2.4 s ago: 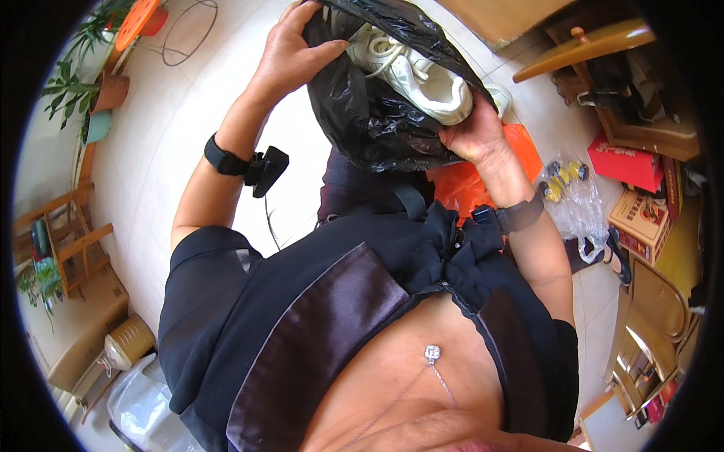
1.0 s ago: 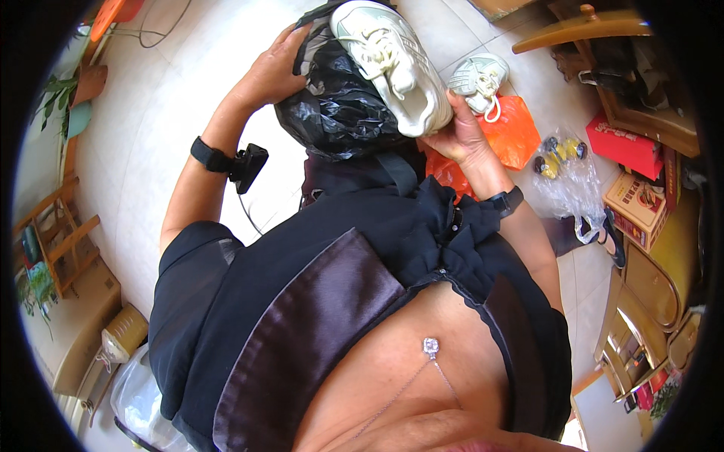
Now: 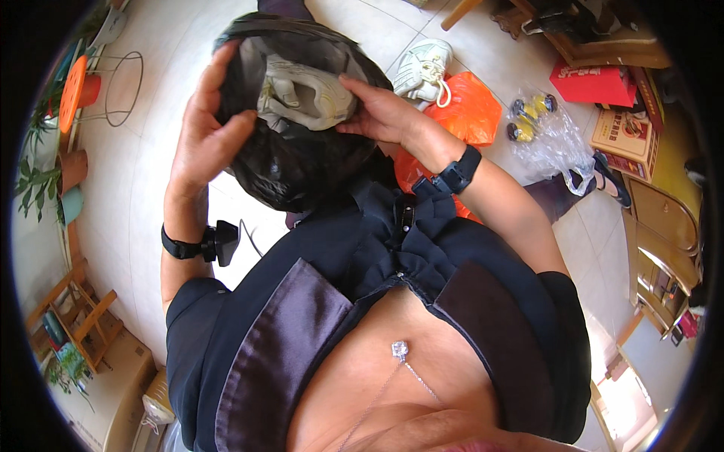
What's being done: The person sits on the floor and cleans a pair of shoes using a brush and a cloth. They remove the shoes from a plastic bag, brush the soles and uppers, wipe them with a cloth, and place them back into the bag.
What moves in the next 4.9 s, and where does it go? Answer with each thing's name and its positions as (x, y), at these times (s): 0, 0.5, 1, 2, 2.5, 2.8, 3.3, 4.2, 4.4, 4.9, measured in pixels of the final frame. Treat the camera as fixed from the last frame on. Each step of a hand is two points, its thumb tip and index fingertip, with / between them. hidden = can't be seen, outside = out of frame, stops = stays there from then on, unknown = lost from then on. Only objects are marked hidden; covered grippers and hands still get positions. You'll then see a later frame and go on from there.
black drawstring plastic bag: (303, 124) (309, 111) (298, 115) (292, 122) (272, 148) (285, 129) (296, 115) (309, 131) (307, 146) (302, 151)
white sneaker: (305, 96) (304, 94) (292, 97) (286, 101) (254, 100) hidden hidden hidden hidden hidden
white sneaker: (420, 71) (420, 71) (432, 83) (485, 121) (314, 116) (284, 97) hidden hidden hidden hidden
left hand: (245, 112)/(237, 42) (245, 98)/(235, 34) (240, 111)/(226, 44) (221, 123)/(214, 45) (232, 147)/(233, 31) (222, 57)/outside outside (351, 56)/(340, 39) (396, 76)/(395, 46) (413, 133)/(460, 73)
right hand: (340, 83)/(327, 91) (394, 117)/(399, 111) (422, 107)/(425, 99) (554, 147)/(532, 116) (367, 78)/(337, 79) (286, 131)/(277, 127) (359, 131)/(381, 52) (383, 102)/(398, 17) (341, 138)/(335, 58) (382, 82)/(355, 66)

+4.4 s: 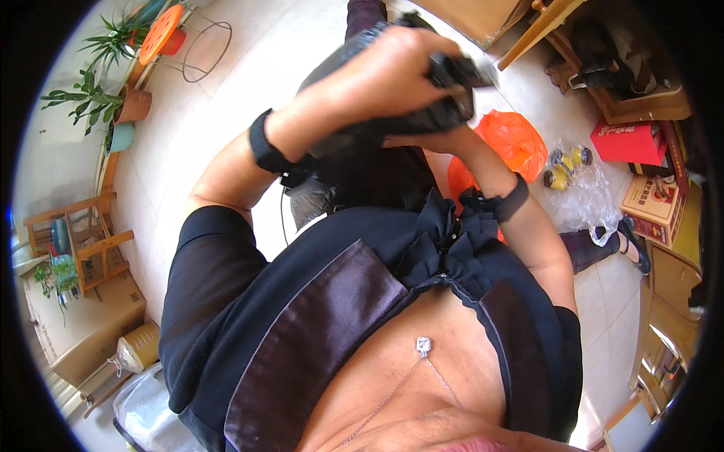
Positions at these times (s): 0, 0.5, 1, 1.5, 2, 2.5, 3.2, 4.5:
black drawstring plastic bag: (368, 130) (364, 130) (387, 128) (390, 122) (387, 120) (385, 119) (369, 88) (523, 41)
left hand: (451, 85)/(454, 61) (457, 133)/(497, 85) (423, 126)/(416, 79) (439, 102)/(447, 80) (435, 92)/(443, 74) (443, 79)/(446, 79) outside/(343, 17) outside
right hand: (396, 137)/(406, 69) (440, 95)/(421, 80) (437, 61)/(415, 57) (428, 89)/(443, 60) (515, 94)/(509, 88) (680, 150)/(679, 145) (559, 37)/(556, 24) (374, 117)/(362, 76)

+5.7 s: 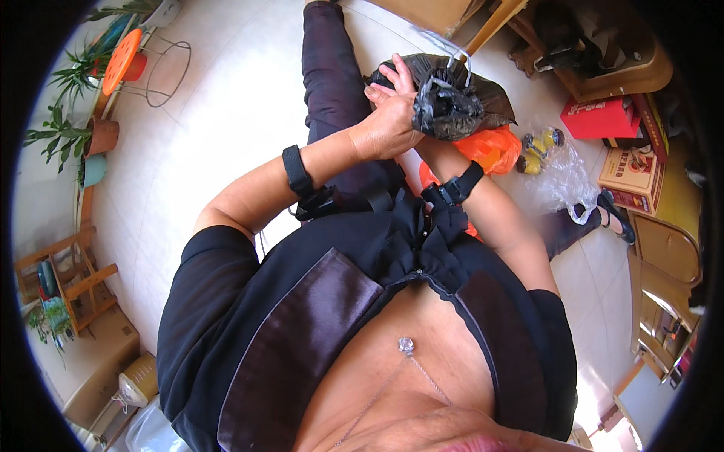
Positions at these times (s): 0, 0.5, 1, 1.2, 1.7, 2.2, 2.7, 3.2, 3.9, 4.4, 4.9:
black drawstring plastic bag: (452, 96) (453, 89) (429, 98) (427, 93) (430, 79) (440, 83) (443, 100) (435, 86) (440, 82) (413, 80) (432, 99)
left hand: (417, 122)/(435, 115) (420, 103)/(435, 97) (404, 123)/(427, 110) (405, 98)/(427, 78) (400, 58)/(414, 49) (407, 44)/(421, 53) (380, 90)/(418, 87) (389, 58)/(406, 51) (393, 49)/(408, 47) (383, 60)/(393, 52) (395, 88)/(399, 84)
right hand: (367, 93)/(393, 58) (400, 126)/(395, 107) (441, 66)/(432, 53) (421, 66)/(408, 62) (453, 47)/(446, 32) (397, 89)/(381, 95) (467, 39)/(463, 49) (463, 24)/(458, 23) (410, 97)/(412, 91) (461, 69)/(447, 70) (388, 41)/(385, 44)

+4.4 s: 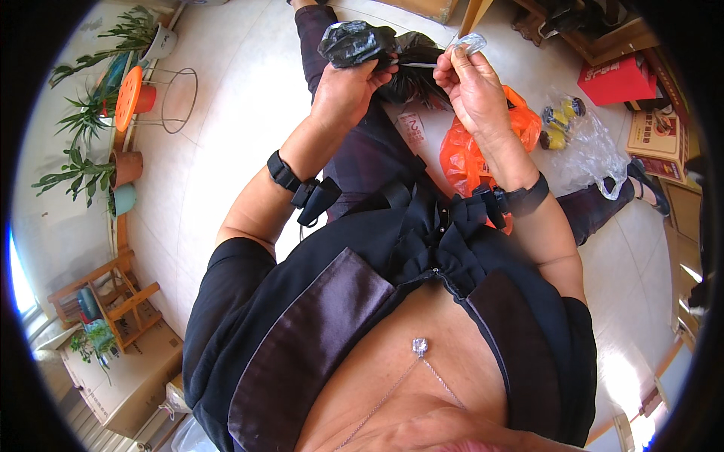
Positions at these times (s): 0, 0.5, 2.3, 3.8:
black drawstring plastic bag: (409, 70) (435, 87) (430, 89) (426, 97)
left hand: (375, 55)/(384, 45) (392, 82)/(395, 78) (401, 116)/(404, 91) (389, 110)/(383, 102)
right hand: (457, 49)/(443, 53) (377, 35)/(376, 38) (405, 73)/(395, 67) (398, 116)/(395, 104)

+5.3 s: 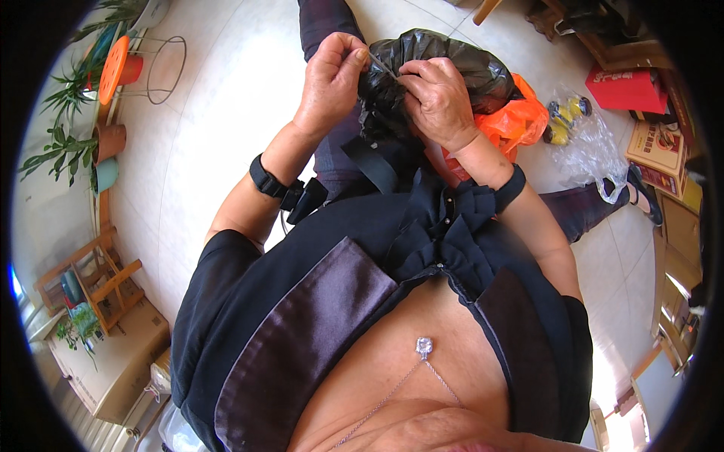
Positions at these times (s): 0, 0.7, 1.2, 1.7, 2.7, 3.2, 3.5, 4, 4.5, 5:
black drawstring plastic bag: (436, 73) (439, 67) (329, 15) (251, 45) (280, 18) stops
chrome shower head: hidden hidden hidden hidden hidden hidden hidden hidden (571, 73) (505, 85)
left hand: (365, 51)/(368, 52) (387, 60)/(398, 54) outside (229, 3)/outside (350, 64)/(351, 37) (352, 62)/(351, 47) (354, 60)/(352, 46) (360, 57)/(357, 46) (429, 47)/(431, 48) (450, 59)/(459, 60)
right hand: (407, 89)/(404, 82) (423, 80)/(429, 59) (504, 65)/(509, 54) (572, 24)/(578, 24) unknown

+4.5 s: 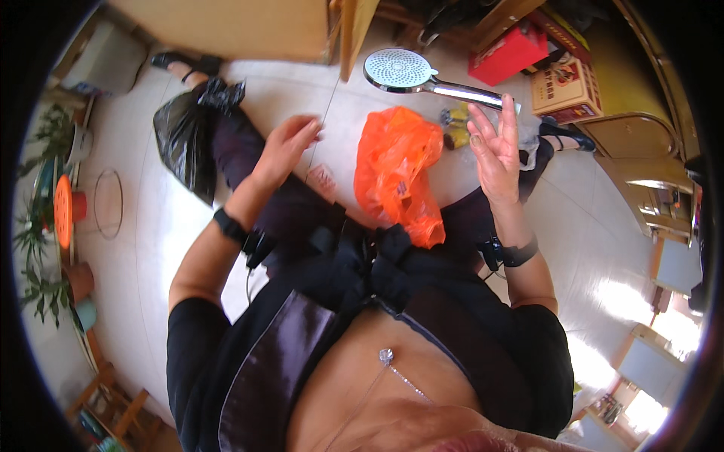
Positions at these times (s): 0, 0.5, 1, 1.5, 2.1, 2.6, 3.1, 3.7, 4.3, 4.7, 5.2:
chrome shower head: (436, 85) (384, 129) (368, 141) (361, 151) (378, 129) (515, 113) (539, 114) (526, 116) (500, 145) hidden hidden
black plastic bag with knotted top: (452, 14) (452, 14) (452, 14) (452, 14) (452, 14) (452, 14) (452, 14) (452, 14) (452, 14) (452, 14) outside
left hand: (312, 124)/(316, 122) (332, 128)/(341, 123) (317, 141)/(324, 130) (310, 146)/(317, 132) (311, 141)/(334, 141) (308, 144)/(322, 145) (313, 148)/(318, 148) (314, 153)/(317, 154) (323, 155)/(326, 156) (324, 156)/(327, 158) (327, 160)/(330, 160)
right hand: (472, 135)/(504, 95) (460, 170)/(457, 141) (466, 148)/(431, 147) (428, 163)/(404, 179) (430, 162)/(413, 173) (520, 150)/(506, 149) (542, 147)/(533, 146) (537, 142)/(526, 139) (508, 157)/(512, 160) (450, 38)/(454, 26) (422, 9)/(427, 11)

